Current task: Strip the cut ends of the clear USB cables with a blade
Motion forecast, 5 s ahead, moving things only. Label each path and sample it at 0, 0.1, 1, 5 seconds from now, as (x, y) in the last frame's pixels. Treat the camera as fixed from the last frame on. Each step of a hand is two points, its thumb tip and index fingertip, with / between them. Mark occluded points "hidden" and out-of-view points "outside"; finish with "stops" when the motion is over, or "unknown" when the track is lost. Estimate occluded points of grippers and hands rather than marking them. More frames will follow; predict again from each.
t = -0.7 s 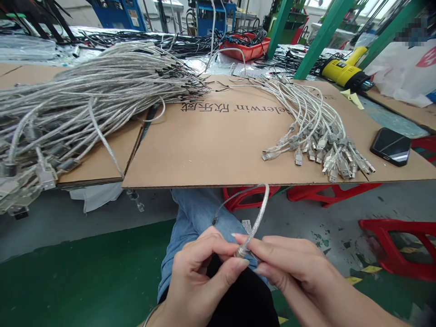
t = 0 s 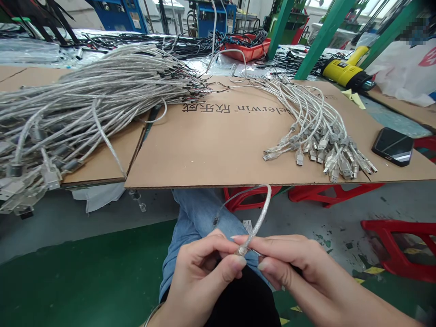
clear USB cable: (268, 198) (267, 198) (269, 198) (257, 157)
slim metal utility knife: (263, 257) (262, 259) (258, 258) (275, 122)
left hand: (244, 256)/(246, 271) (244, 251)/(248, 260) (241, 250)/(253, 263) (233, 223)/(237, 219)
right hand: (262, 255)/(243, 288) (261, 257)/(236, 272) (263, 257)/(238, 279) (237, 81)/(221, 83)

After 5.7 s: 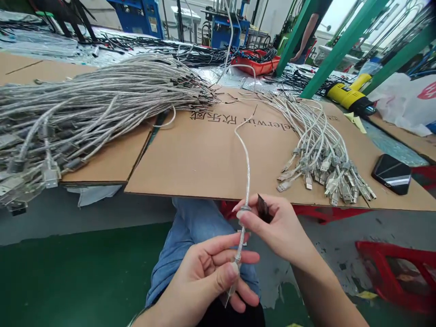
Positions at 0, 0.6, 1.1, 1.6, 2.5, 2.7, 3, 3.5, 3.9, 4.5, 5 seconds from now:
clear USB cable: (248, 186) (248, 179) (245, 182) (249, 184) (248, 184) (247, 184) (245, 182) (243, 186) (246, 194) (251, 198) (255, 199)
slim metal utility knife: (264, 210) (262, 215) (273, 231) (286, 249) (285, 250) (285, 251) (254, 249) (257, 224) (258, 263) (257, 267) (251, 264)
left hand: (240, 259)/(248, 237) (241, 272)/(240, 249) (238, 270)/(235, 251) (237, 270)/(235, 254) (237, 273)/(234, 256) (237, 276)/(233, 258) (234, 271)/(231, 254) (232, 258)/(241, 248) (233, 266)/(218, 258) (225, 254)/(227, 264) (227, 255)/(228, 267)
right hand: (235, 212)/(236, 217) (244, 204)/(229, 201) (254, 261)/(230, 234) (258, 262)/(231, 243) (258, 260)/(230, 242) (255, 260)/(229, 243) (259, 243)/(241, 228) (236, 218)/(225, 218) (242, 263)/(214, 270) (243, 261)/(227, 279) (250, 266)/(229, 286)

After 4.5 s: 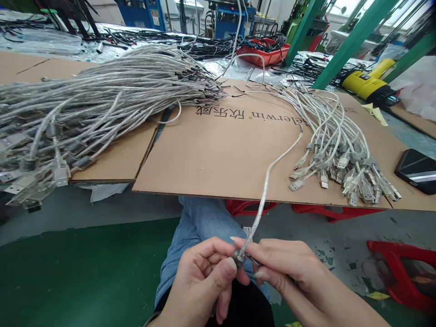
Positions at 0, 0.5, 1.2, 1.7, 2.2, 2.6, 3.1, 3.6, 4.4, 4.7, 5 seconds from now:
clear USB cable: (264, 197) (268, 199) (258, 196) (261, 191) (266, 193) (267, 194) (257, 200) (274, 199) (210, 257) (230, 270) (236, 240)
slim metal utility knife: (272, 272) (265, 267) (269, 220) (253, 257) (256, 262) (256, 262) (274, 222) (285, 212) (267, 251) (270, 211) (262, 221)
left hand: (238, 258)/(239, 267) (240, 259)/(240, 269) (234, 242)/(247, 265) (228, 235)/(238, 285) (230, 237)/(236, 289) (231, 235)/(238, 287) (239, 241)/(263, 262) (247, 252)/(256, 268) (221, 215)/(230, 215) (242, 235)/(244, 242) (244, 233)/(238, 243)
right hand: (256, 265)/(240, 283) (264, 270)/(242, 291) (250, 219)/(241, 242) (251, 258)/(229, 279) (254, 267)/(236, 286) (254, 265)/(236, 287) (251, 215)/(248, 189) (276, 181)/(263, 165) (239, 241)/(226, 233) (239, 211)/(232, 228) (258, 205)/(232, 218)

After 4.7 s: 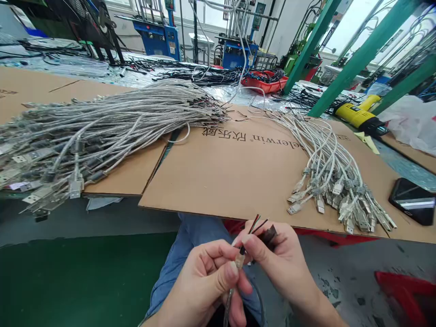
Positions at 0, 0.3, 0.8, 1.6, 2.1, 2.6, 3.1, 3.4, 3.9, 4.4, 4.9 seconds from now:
clear USB cable: (230, 295) (236, 264) (241, 302) (237, 265) (236, 268) (240, 294) (236, 307) (238, 315) (245, 324) (245, 314) (243, 324)
slim metal utility knife: (268, 238) (261, 246) (257, 271) (256, 276) (256, 278) (256, 278) (255, 274) (257, 275) (288, 286) (292, 280) (285, 270)
left hand: (241, 260)/(244, 267) (244, 257)/(237, 267) (242, 268)/(233, 272) (235, 268)/(235, 275) (239, 273)/(233, 280) (237, 274)/(235, 277) (239, 273)/(236, 277) (240, 266)/(235, 272) (248, 268)/(242, 271) (266, 307)/(240, 285) (252, 279)/(244, 273)
right hand: (240, 236)/(233, 252) (258, 230)/(233, 241) (256, 276)/(228, 276) (256, 279)/(239, 294) (256, 279)/(230, 284) (260, 269)/(246, 301) (256, 271)/(246, 293) (255, 271)/(242, 287) (253, 265)/(246, 265) (252, 263)/(255, 283) (275, 276)/(251, 261)

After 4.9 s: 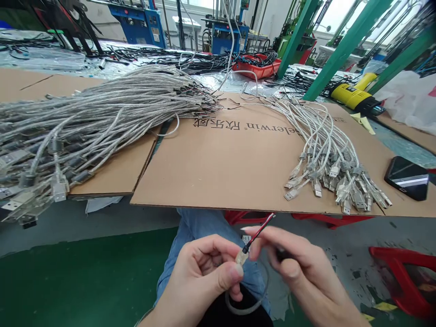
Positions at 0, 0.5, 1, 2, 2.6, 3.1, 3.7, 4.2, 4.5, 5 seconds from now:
clear USB cable: (242, 312) (243, 302) (243, 302) (242, 315) (242, 312) (252, 314) (253, 314) (254, 288) (250, 321) (247, 323)
slim metal utility knife: (281, 255) (261, 265) (262, 268) (261, 264) (262, 264) (297, 264) (301, 300) (302, 285) (300, 289) (293, 285)
left hand: (249, 266)/(241, 261) (247, 260)/(239, 265) (246, 264)/(239, 271) (243, 253)/(247, 262) (244, 254)/(249, 262) (248, 256)/(243, 261) (261, 279)/(238, 270) (268, 296)/(244, 285) (260, 290)/(241, 282) (261, 300)/(242, 290)
right hand: (271, 262)/(247, 249) (260, 267)/(246, 287) (259, 269)/(238, 278) (258, 268)/(244, 287) (262, 262)/(251, 283) (261, 262)/(254, 252) (260, 263)/(253, 264) (258, 264)/(263, 297) (260, 266)/(257, 287) (258, 263)/(257, 296)

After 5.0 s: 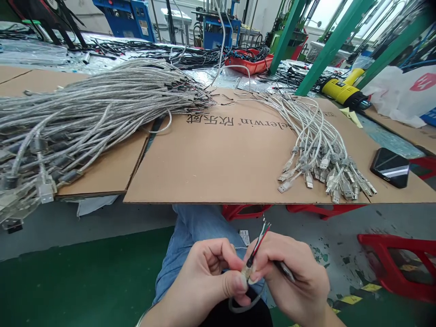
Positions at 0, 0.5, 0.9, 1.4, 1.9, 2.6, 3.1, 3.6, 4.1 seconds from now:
clear USB cable: (243, 309) (234, 317) (240, 326) (242, 319) (246, 319) (249, 290) (246, 258) (243, 251) (238, 244)
slim metal utility knife: (285, 271) (283, 260) (273, 257) (263, 267) (267, 267) (266, 269) (283, 241) (264, 233) (268, 254)
left hand: (255, 286)/(238, 279) (244, 263)/(241, 271) (241, 257)/(239, 269) (247, 264)/(238, 266) (247, 261)/(244, 265) (260, 266)/(242, 275) (257, 262)/(240, 273) (258, 258)/(242, 265) (247, 248)/(240, 259)
right hand: (252, 252)/(252, 283) (258, 254)/(257, 271) (271, 249)/(240, 234) (265, 271)/(251, 296) (265, 270)/(245, 286) (265, 271)/(250, 295) (250, 247)/(253, 254) (243, 226)/(253, 242) (258, 251)/(243, 272)

